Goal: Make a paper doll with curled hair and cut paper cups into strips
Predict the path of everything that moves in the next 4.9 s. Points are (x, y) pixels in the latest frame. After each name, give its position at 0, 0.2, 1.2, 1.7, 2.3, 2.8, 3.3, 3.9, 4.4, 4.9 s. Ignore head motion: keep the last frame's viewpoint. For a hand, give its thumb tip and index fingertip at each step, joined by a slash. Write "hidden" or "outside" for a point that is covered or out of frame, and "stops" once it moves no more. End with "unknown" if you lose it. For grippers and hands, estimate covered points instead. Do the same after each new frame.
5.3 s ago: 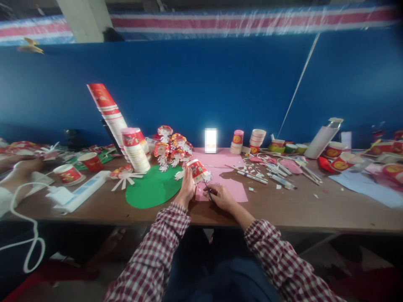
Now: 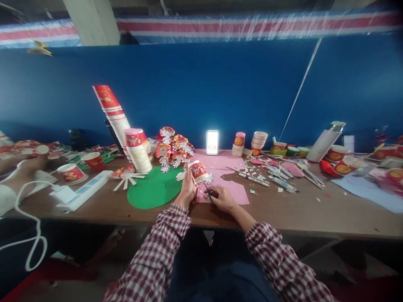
red and white paper cup: (198, 171) (198, 171) (199, 171) (199, 171) (199, 171) (202, 172) (204, 174) (206, 175) (206, 176) (195, 171)

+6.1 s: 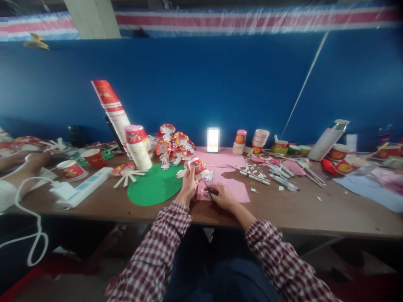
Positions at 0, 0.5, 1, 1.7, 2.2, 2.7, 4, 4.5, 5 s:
red and white paper cup: (198, 169) (199, 169) (199, 169) (200, 170) (202, 171) (205, 172) (207, 174) (201, 172) (195, 170)
black-handled scissors: (210, 190) (210, 190) (210, 190) (210, 190) (211, 188) (212, 187) (213, 187) (211, 188) (249, 174)
right hand: (205, 194)/(205, 191) (205, 194)/(205, 192) (205, 194)/(205, 194) (205, 193)/(205, 191) (207, 190)/(206, 191) (207, 191)/(206, 189) (207, 189)/(208, 191) (209, 194)/(211, 183) (251, 180)/(252, 171)

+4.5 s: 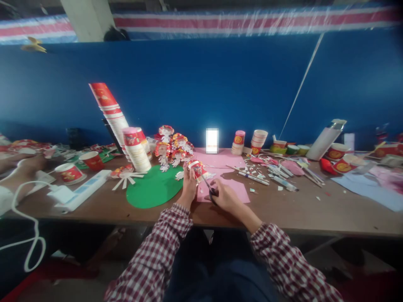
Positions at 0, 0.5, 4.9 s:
red and white paper cup: (200, 173) (195, 171) (222, 176)
black-handled scissors: (210, 190) (248, 175) (255, 184)
right hand: (209, 195)/(210, 185) (250, 180)/(251, 172) (215, 185)/(219, 170)

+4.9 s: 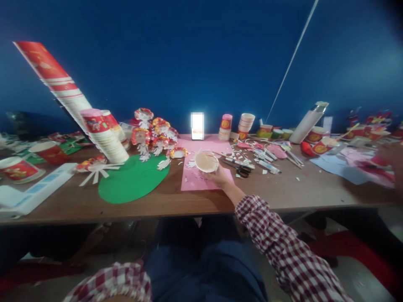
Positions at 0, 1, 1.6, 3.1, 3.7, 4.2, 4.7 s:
red and white paper cup: (207, 163) (211, 163) (201, 155) (205, 167) (194, 161) (193, 156) (205, 163)
right hand: (200, 173)/(204, 157) (199, 171)/(204, 155) (212, 157)/(208, 153) (215, 154)/(208, 160) (213, 156)/(210, 159) (216, 153)/(204, 158) (213, 156)/(208, 161)

